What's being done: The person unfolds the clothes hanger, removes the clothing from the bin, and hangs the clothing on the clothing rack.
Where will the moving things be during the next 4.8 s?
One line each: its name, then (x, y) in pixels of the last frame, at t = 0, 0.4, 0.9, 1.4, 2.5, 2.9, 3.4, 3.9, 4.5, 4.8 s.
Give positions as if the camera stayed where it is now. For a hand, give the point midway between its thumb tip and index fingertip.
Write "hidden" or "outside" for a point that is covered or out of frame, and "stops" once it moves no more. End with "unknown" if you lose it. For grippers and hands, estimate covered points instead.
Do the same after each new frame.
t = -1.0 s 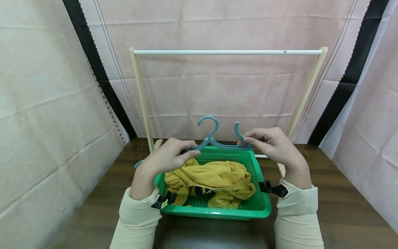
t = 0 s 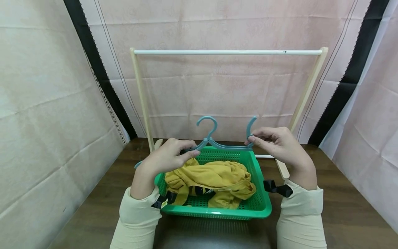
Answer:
light blue folding hanger: (208, 140) (208, 140) (212, 143) (209, 141) (211, 143) (215, 145) (214, 143) (213, 142) (211, 140) (211, 139)
right hand: (249, 141) (248, 142) (244, 143) (250, 140) (244, 142) (236, 141) (238, 140) (241, 139) (245, 139) (246, 139)

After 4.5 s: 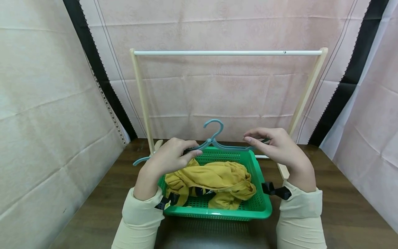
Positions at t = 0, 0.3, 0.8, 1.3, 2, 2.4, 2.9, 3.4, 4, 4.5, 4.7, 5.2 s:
light blue folding hanger: (211, 140) (211, 140) (209, 138) (207, 136) (208, 137) (209, 138) (212, 138) (222, 132) (233, 126) stops
left hand: (198, 156) (199, 154) (198, 153) (196, 152) (197, 152) (198, 153) (198, 152) (194, 145) (193, 175) (188, 181) (189, 183) (186, 185)
right hand: (245, 139) (246, 139) (246, 141) (246, 141) (240, 148) (238, 150) (241, 150) (249, 147) (258, 143) stops

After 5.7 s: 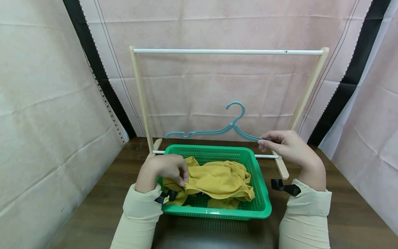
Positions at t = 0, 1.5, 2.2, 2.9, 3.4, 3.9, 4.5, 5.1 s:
light blue folding hanger: (233, 125) (262, 118) (260, 124) (249, 123) (232, 125) (234, 122) (228, 124) (222, 127)
yellow printed T-shirt: (209, 181) (200, 172) (198, 171) (198, 171) stops
left hand: (184, 184) (173, 134) (168, 129) (171, 128) (183, 134) (184, 137) (189, 134) (193, 144)
right hand: (258, 143) (282, 144) (284, 147) (274, 144) (260, 142) (261, 141) (255, 142) (250, 142)

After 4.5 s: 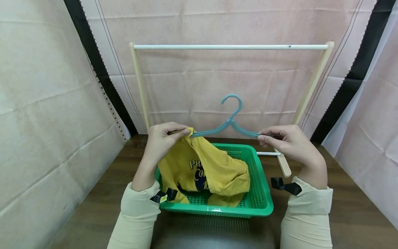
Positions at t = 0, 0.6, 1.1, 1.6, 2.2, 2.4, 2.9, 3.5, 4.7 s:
light blue folding hanger: (229, 122) (223, 124) (221, 124) (221, 122) (213, 124) (208, 126) (202, 126) (200, 126) (195, 122)
left hand: (190, 131) (194, 141) (192, 140) (193, 138) (199, 138) (199, 137) (199, 133) (198, 133) (193, 128)
right hand: (257, 139) (253, 139) (251, 139) (249, 137) (243, 138) (237, 140) (230, 141) (224, 145) (208, 164)

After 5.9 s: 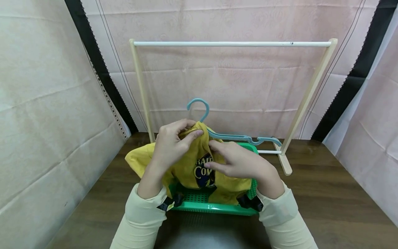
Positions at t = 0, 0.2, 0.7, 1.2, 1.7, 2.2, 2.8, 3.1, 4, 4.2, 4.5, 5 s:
light blue folding hanger: (201, 122) (198, 122) (185, 115) (171, 112) (172, 115) (186, 122) (194, 124) (187, 120) (200, 125) (203, 125) (213, 132) (208, 128)
yellow printed T-shirt: (198, 165) (197, 165) (194, 162) (192, 159) (193, 159) (198, 163) (201, 167) (201, 165) (205, 168) stops
left hand: (200, 130) (197, 128) (184, 123) (172, 119) (171, 123) (184, 129) (193, 131) (186, 128) (199, 133) (201, 133) (210, 140) (206, 136)
right hand: (207, 162) (214, 166) (234, 154) (241, 148) (255, 140) (255, 134) (234, 141) (245, 131) (233, 140) (226, 139) (218, 141) (234, 150)

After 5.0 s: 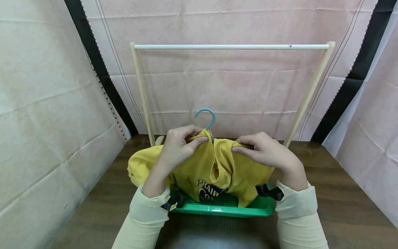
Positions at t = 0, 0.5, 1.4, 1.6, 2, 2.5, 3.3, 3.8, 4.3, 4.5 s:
light blue folding hanger: (208, 129) (215, 129) (216, 133) (210, 130) (210, 128) (222, 136) (211, 129) (215, 127) (226, 119) (232, 113)
yellow printed T-shirt: (208, 169) (211, 169) (211, 169) (208, 167) (209, 165) (214, 169) (211, 166) (212, 164) (219, 159) (222, 154)
left hand: (206, 138) (198, 141) (206, 143) (201, 140) (202, 138) (213, 145) (205, 139) (203, 136) (197, 132) (196, 132)
right hand: (234, 152) (242, 147) (226, 146) (239, 144) (247, 144) (234, 151) (251, 148) (255, 145) (263, 138) (266, 134)

